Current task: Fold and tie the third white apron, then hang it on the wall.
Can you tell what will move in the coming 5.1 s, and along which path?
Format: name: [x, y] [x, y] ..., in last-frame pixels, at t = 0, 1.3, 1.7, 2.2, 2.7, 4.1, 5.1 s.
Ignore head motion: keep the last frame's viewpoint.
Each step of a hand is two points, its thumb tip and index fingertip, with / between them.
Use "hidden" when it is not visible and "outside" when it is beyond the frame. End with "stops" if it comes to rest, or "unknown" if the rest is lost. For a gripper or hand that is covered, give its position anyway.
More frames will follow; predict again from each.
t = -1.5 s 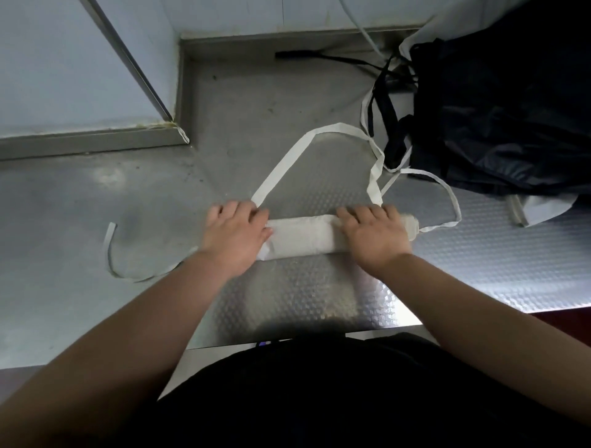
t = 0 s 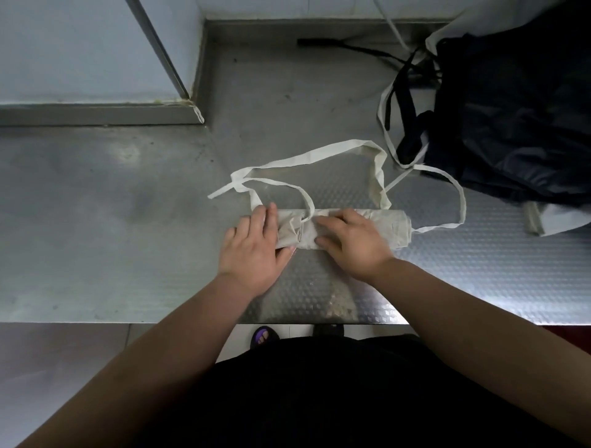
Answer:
left hand: [288, 245]/[265, 217] [306, 228]/[309, 210] [303, 207]/[302, 209] [303, 213]/[311, 225] [304, 209]/[315, 221] [302, 207]/[309, 207] [239, 217]/[237, 232]
right hand: [316, 235]/[316, 215] [312, 221]/[306, 207] [314, 206]/[313, 222] [306, 210]/[304, 229] [304, 197]/[310, 221] [321, 208]/[316, 188] [354, 221]/[359, 228]

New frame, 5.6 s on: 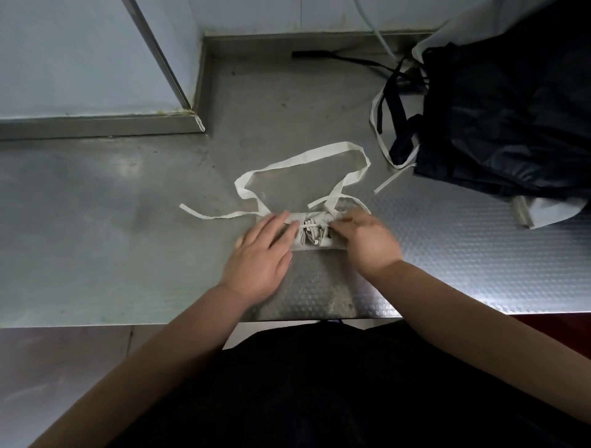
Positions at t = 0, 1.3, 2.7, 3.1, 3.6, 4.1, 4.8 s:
white apron: [309, 232] [300, 204] [314, 165] [334, 182] [335, 205] [319, 209] [321, 211]
left hand: [288, 249]/[293, 222] [277, 216]/[270, 204] [301, 155]/[269, 162] [320, 173]/[289, 163] [326, 195]/[313, 213] [307, 200]/[302, 203] [311, 194]/[314, 193]
right hand: [339, 231]/[329, 221] [331, 206]/[331, 202] [328, 149]/[341, 154] [337, 169]/[365, 186] [335, 189]/[357, 210] [332, 190]/[339, 197] [328, 171]/[336, 191]

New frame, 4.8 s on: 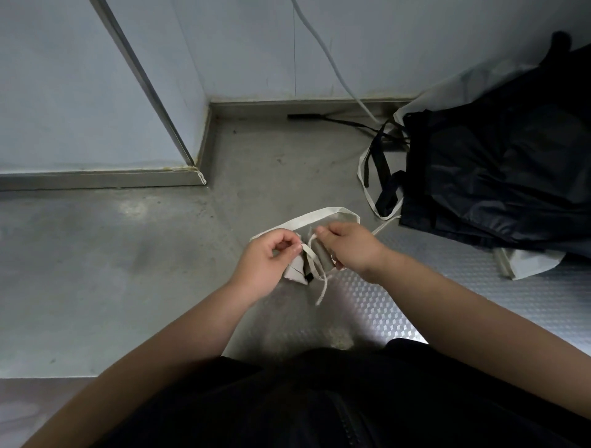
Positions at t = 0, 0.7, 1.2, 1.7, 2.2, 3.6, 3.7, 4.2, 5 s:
white apron: [308, 262] [306, 260] [302, 246] [298, 243] [300, 238] [304, 247] [304, 249] stops
left hand: [300, 246]/[302, 246] [294, 240]/[299, 239] [288, 224]/[294, 229] [290, 248]/[295, 249] [288, 232]/[293, 230] [291, 226]/[296, 227] [291, 228]/[297, 228] [292, 230]/[296, 223] [289, 225]/[295, 226]
right hand: [316, 225]/[323, 245] [310, 230]/[304, 233] [307, 210]/[304, 222] [305, 235]/[304, 249] [312, 217]/[306, 225] [301, 212]/[296, 226] [304, 212]/[296, 223] [291, 226]/[289, 238] [305, 219]/[310, 224]

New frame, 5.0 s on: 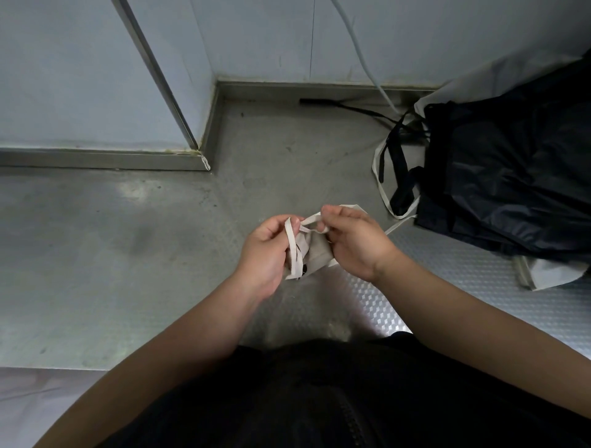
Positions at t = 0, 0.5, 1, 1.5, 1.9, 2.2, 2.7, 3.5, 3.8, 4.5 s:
white apron: [309, 249] [304, 254] [304, 255] [308, 253] [308, 255] [307, 257] [305, 254] [308, 259] [301, 263] [296, 262]
left hand: [298, 220]/[305, 223] [302, 223]/[311, 225] [302, 225]/[308, 224] [304, 225]/[314, 221] [306, 229]/[317, 225] [301, 231]/[309, 225] [300, 229]/[310, 224] [287, 242]/[296, 246] [287, 250]/[294, 249] [259, 245]/[269, 253]
right hand: [316, 215]/[321, 221] [295, 233]/[314, 226] [295, 242]/[311, 250] [304, 229]/[305, 241] [301, 221]/[297, 230] [303, 231]/[296, 243] [304, 214]/[309, 209] [329, 236]/[322, 246] [322, 246]/[313, 260] [346, 235]/[336, 246]

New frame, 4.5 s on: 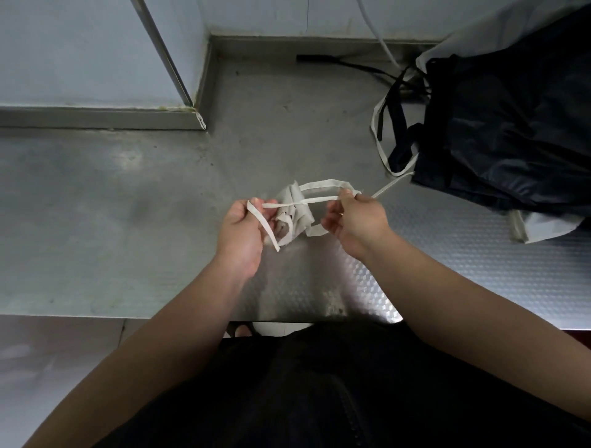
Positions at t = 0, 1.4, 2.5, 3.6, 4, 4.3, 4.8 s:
white apron: [292, 215] [293, 236] [293, 233] [281, 230] [265, 179] [231, 189] [255, 180]
left hand: [255, 199]/[265, 205] [285, 207]/[290, 214] [281, 212]/[286, 208] [286, 227]/[278, 191] [242, 162]/[239, 142] [233, 185]/[184, 143] [138, 24]/[139, 17]
right hand: [341, 190]/[331, 199] [292, 207]/[290, 206] [285, 210]/[289, 217] [283, 196]/[282, 204] [282, 194]/[280, 197] [305, 138]/[309, 147] outside

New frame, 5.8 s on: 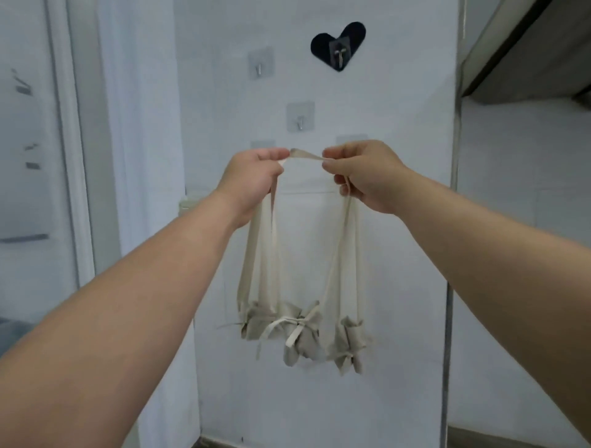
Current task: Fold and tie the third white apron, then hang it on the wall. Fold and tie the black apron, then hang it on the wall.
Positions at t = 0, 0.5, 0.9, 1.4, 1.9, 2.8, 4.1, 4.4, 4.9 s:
white apron: [300, 333] [313, 253] [284, 276] [284, 276] hidden hidden hidden hidden hidden
left hand: [280, 173]/[293, 156] [281, 138]/[298, 122] [286, 170]/[296, 157] [420, 263]/[430, 255] outside outside outside outside outside
right hand: [322, 169]/[321, 161] [313, 119]/[305, 105] [318, 166]/[312, 156] [436, 275]/[429, 269] outside outside outside outside outside

